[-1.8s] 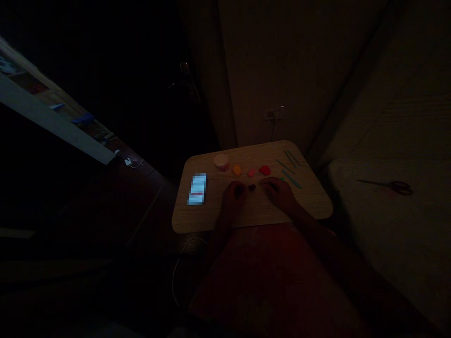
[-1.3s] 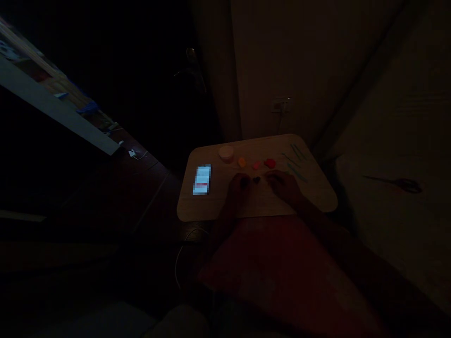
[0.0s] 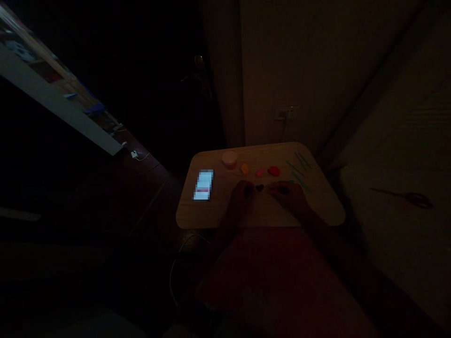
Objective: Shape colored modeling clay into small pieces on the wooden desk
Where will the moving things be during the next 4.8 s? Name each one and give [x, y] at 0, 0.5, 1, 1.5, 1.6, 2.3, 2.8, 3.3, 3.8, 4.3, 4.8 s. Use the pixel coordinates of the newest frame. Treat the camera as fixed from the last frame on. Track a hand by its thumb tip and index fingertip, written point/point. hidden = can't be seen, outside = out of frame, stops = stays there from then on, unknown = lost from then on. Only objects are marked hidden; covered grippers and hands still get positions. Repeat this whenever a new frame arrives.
thin sculpting tool: [275, 191] [274, 185] [273, 179] [270, 177] [270, 178] [268, 180] hidden hidden hidden hidden hidden
right hand: [270, 191]/[270, 189] [275, 177]/[266, 177] [268, 179]/[265, 180] [272, 177]/[264, 176] [269, 179]/[265, 180] [266, 180]/[263, 179] [264, 176]/[264, 180] [266, 177]/[264, 178] [265, 178]/[261, 179] [263, 180]/[261, 182] [263, 181]/[260, 183]

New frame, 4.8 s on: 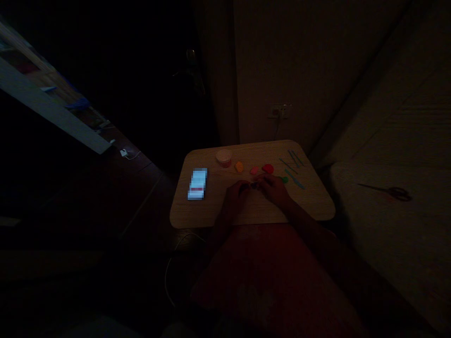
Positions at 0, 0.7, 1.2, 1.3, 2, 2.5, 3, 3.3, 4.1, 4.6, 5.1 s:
right hand: [257, 179]/[255, 181] [258, 181]/[255, 180] [258, 181]/[258, 186] [259, 181]/[256, 186] [256, 183]/[257, 184] [259, 180]/[255, 183] [262, 176]/[259, 182] [263, 176]/[259, 183] [260, 180]/[258, 182] [260, 178]/[262, 176] [256, 183]/[251, 183]

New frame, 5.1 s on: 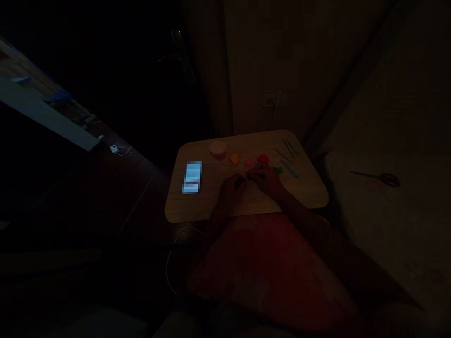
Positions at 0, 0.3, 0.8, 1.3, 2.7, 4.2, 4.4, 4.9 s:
left hand: [247, 183]/[245, 184] [246, 183]/[246, 183] [240, 179]/[243, 176] [243, 180]/[244, 177] [243, 179]/[244, 184] [237, 180]/[242, 179] [237, 181]/[243, 182] [243, 181]/[243, 181]
right hand: [250, 175]/[245, 174] [249, 176]/[244, 176] [252, 176]/[249, 167] [248, 179]/[249, 166] [244, 182]/[244, 182] [247, 184]/[251, 182] [248, 179]/[248, 180] [247, 181]/[245, 181]

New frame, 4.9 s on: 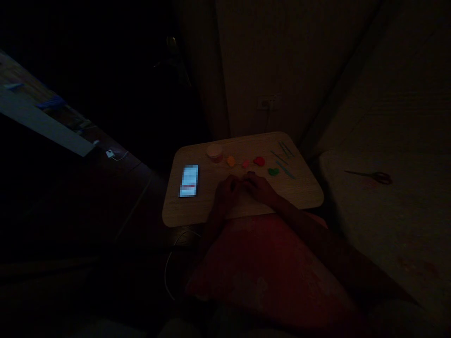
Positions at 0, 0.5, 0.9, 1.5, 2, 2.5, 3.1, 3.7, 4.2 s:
left hand: [240, 183]/[240, 184] [241, 184]/[242, 186] [240, 184]/[240, 179] [245, 187]/[242, 186] [241, 185]/[241, 189] [239, 183]/[238, 180] [236, 179]/[240, 179] [233, 179]/[234, 180] [237, 181]/[232, 191]
right hand: [244, 183]/[242, 183] [244, 183]/[242, 183] [243, 184]/[244, 181] [243, 182]/[245, 187] [242, 184]/[246, 190] [239, 195]/[241, 190] [249, 186]/[241, 180] stops

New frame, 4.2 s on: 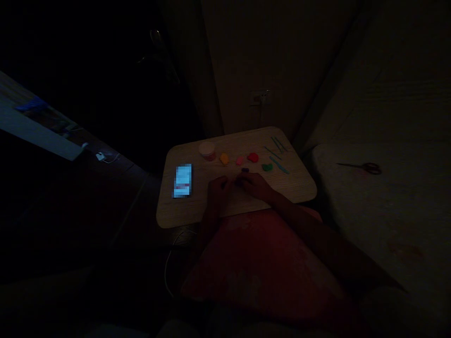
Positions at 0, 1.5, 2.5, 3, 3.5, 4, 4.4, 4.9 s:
larger dark clay lump: [225, 185] [232, 187] [236, 197] stops
left hand: [231, 179]/[227, 189] [229, 179]/[225, 181] [229, 179]/[229, 180] [227, 177]/[229, 173] [231, 179]/[231, 176] [228, 178]/[235, 173] [233, 182]/[233, 181] [230, 179]/[236, 176]
right hand: [241, 182]/[234, 182] [234, 189]/[234, 187] [236, 190]/[233, 191] [235, 194]/[234, 192] [235, 193]/[235, 192] [235, 192]/[235, 190] stops

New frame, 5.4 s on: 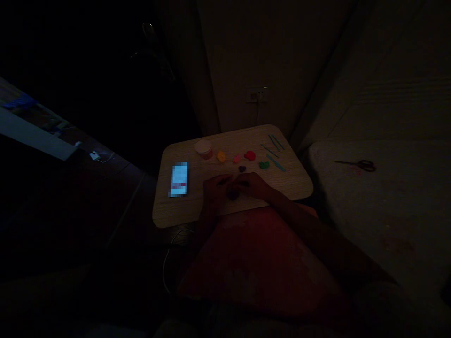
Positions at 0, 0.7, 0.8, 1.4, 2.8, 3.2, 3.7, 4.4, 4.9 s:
left hand: [231, 180]/[231, 178] [222, 177]/[226, 172] [224, 178]/[227, 175] [218, 174]/[224, 173] [228, 177]/[228, 177] [221, 175]/[225, 171] [224, 176]/[223, 175] [225, 177]/[227, 174] [223, 175]/[228, 175]

